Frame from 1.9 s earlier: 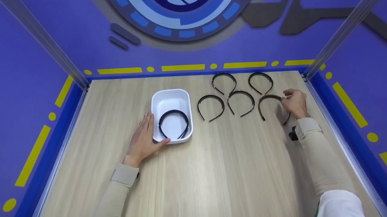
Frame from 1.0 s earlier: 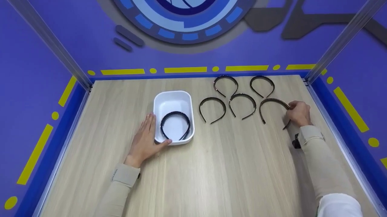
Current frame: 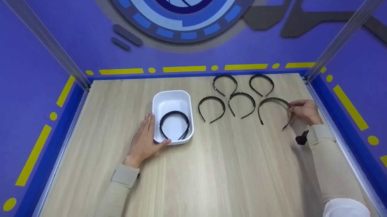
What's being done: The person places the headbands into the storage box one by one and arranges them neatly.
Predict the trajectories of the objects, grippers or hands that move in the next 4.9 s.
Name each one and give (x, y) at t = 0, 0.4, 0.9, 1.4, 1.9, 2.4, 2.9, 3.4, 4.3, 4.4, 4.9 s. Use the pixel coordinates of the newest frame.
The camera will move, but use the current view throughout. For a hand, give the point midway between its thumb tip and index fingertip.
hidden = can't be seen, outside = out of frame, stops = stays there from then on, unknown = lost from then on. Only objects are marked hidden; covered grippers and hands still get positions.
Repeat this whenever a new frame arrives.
dark toothed headband: (275, 112) (275, 110) (267, 107) (254, 106) (241, 106) (222, 109) (206, 110) (191, 111) (179, 113) (178, 113) (176, 115)
right hand: (290, 110) (292, 108) (284, 105) (271, 103) (257, 102) (238, 105) (222, 105) (207, 106) (195, 106) stops

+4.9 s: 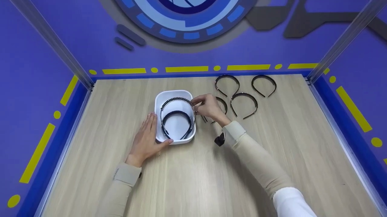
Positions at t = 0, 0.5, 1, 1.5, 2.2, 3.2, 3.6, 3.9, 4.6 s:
dark toothed headband: (178, 115) (175, 119) (176, 121) stops
right hand: (195, 108) (191, 111) (190, 113) (189, 113) (197, 107) (212, 104) (218, 103) (221, 102) (229, 100)

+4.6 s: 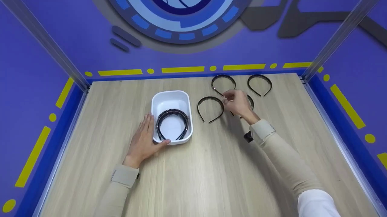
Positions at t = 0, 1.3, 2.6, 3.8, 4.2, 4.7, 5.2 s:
right hand: (225, 100) (239, 100) (251, 102) (255, 105) stops

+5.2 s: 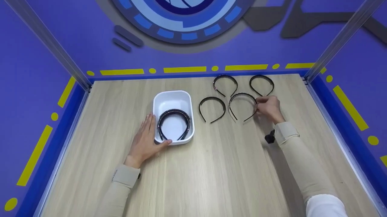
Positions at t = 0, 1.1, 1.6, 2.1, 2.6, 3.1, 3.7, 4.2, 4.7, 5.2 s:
dark toothed headband: (242, 106) (238, 105) (235, 105) (230, 105) (226, 107) (219, 108) (212, 110) (207, 112) (202, 114) (195, 113)
right hand: (258, 105) (254, 104) (250, 103) (245, 103) (241, 104) (235, 106) (227, 106) (222, 108) (217, 110) (210, 109)

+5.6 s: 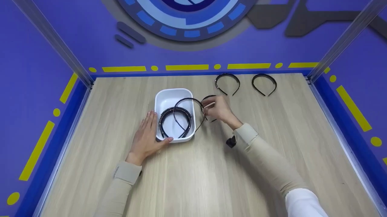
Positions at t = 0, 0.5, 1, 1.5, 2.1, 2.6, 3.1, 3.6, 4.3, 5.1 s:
dark toothed headband: (189, 113) (180, 117) (175, 120) stops
right hand: (205, 109) (196, 112) (190, 114) (189, 115) (187, 116) (188, 116) (193, 111) (200, 108) (207, 105) (217, 103)

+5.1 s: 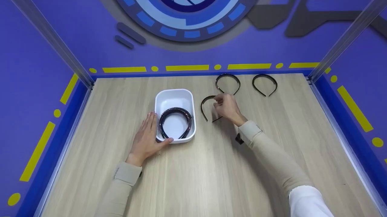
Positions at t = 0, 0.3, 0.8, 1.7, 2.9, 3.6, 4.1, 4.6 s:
right hand: (217, 104) (218, 104) (221, 103) (226, 105) (229, 106) stops

